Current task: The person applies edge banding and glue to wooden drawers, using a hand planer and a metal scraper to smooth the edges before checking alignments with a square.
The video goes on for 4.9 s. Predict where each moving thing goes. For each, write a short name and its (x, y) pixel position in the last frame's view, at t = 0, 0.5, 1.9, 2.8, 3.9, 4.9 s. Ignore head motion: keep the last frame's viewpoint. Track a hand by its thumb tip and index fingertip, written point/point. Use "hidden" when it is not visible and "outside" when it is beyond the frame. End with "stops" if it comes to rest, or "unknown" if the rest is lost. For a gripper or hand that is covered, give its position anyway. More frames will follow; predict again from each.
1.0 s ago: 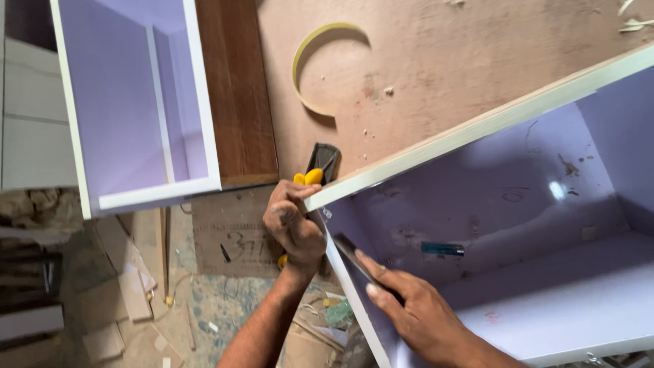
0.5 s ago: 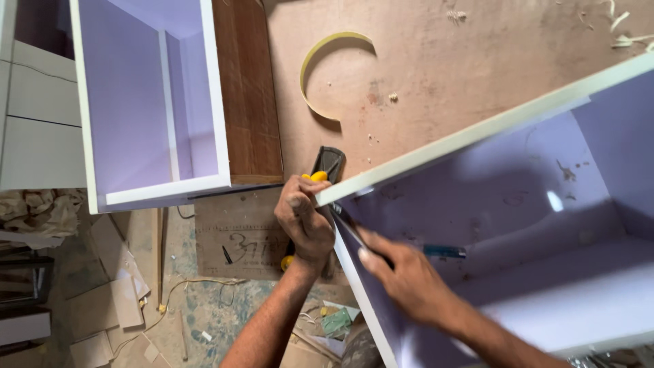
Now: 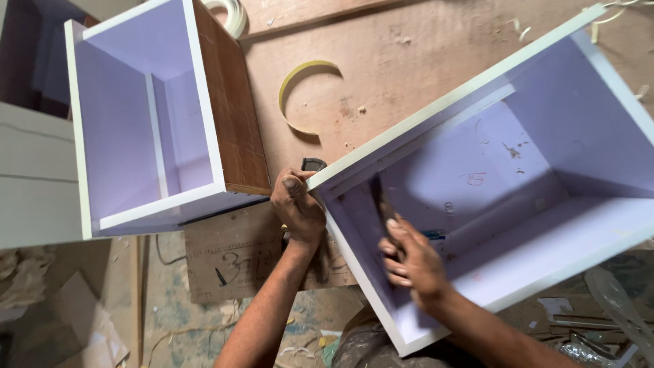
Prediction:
flat metal scraper blade: (386, 212) (463, 282) (326, 204) (397, 290) (388, 367) (385, 353)
left hand: (289, 176)/(312, 182) (335, 245)/(346, 234) (276, 201)/(300, 161) (299, 186)/(308, 151) (326, 134)/(321, 123) (334, 147)/(333, 142)
right hand: (392, 228)/(387, 213) (482, 317)/(472, 284) (325, 195)/(330, 198) (417, 319)/(420, 313) outside outside/(386, 338)

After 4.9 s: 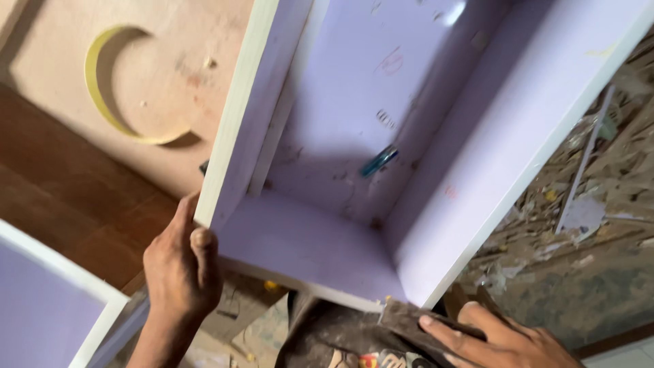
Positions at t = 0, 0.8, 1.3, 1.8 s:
flat metal scraper blade: (424, 326) (325, 288) (362, 282) hidden
left hand: (203, 223)/(204, 190) (202, 239)/(197, 191) (354, 288)/(356, 266) (325, 295)/(304, 286)
right hand: (438, 351)/(416, 310) (363, 312)/(336, 277) (354, 327)/(338, 282) (315, 318)/(323, 302)

